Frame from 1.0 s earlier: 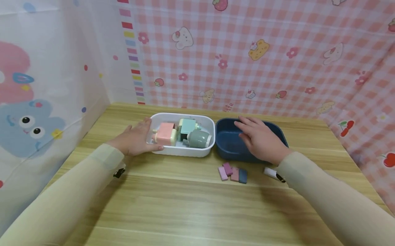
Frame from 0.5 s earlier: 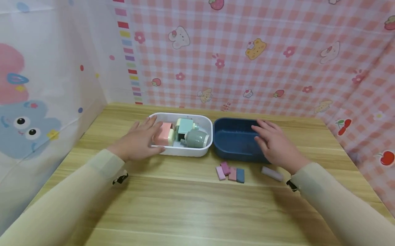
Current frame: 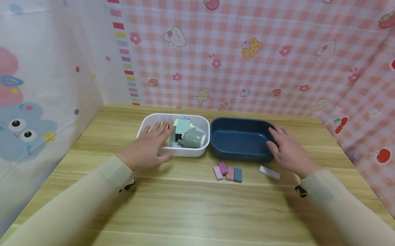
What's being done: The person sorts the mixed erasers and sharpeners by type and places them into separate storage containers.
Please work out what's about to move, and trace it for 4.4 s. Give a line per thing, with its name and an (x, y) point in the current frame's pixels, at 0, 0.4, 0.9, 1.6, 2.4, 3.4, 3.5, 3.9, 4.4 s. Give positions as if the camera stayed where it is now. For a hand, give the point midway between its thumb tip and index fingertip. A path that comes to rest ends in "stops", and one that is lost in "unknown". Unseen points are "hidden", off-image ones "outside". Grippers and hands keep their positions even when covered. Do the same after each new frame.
left hand: (174, 140) (175, 143) (176, 145) (192, 155) (215, 182) (214, 186) (213, 186) (215, 181) (216, 178)

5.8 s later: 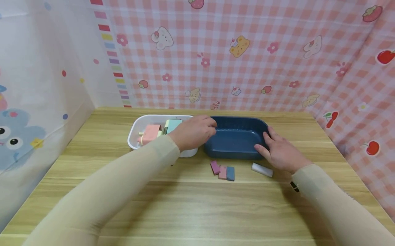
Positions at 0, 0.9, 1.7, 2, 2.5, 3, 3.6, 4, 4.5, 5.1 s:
left hand: (212, 135) (218, 135) (219, 138) (219, 139) (219, 144) (213, 165) (214, 175) (215, 174) stops

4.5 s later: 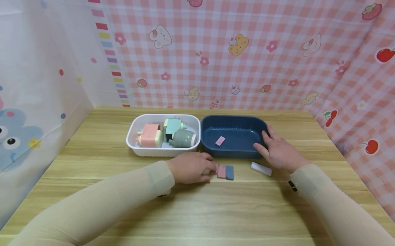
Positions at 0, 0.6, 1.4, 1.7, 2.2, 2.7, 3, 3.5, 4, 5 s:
magenta eraser: (214, 172) hidden hidden (216, 171) (217, 150) hidden hidden hidden hidden hidden
left hand: (212, 174) (213, 171) (213, 172) (215, 169) (212, 156) (212, 142) (213, 137) (214, 135) (215, 135) (219, 137)

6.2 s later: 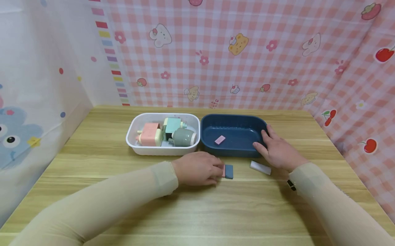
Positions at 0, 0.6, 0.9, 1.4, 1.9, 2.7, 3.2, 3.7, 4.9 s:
salmon pink eraser: (223, 172) (223, 174) hidden hidden hidden (225, 161) (226, 154) (224, 146) hidden
left hand: (217, 177) (219, 177) (220, 175) (219, 174) (219, 173) (220, 163) (220, 155) (220, 148) (217, 137)

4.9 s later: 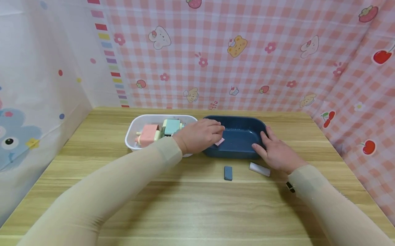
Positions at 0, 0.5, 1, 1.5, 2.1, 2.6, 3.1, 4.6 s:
left hand: (216, 138) (216, 137) (216, 138) (217, 137) (219, 137) (218, 142) (220, 142) (226, 175)

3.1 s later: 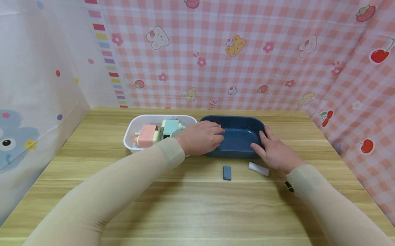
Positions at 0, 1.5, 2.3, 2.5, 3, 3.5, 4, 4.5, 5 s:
left hand: (219, 141) (225, 175) stops

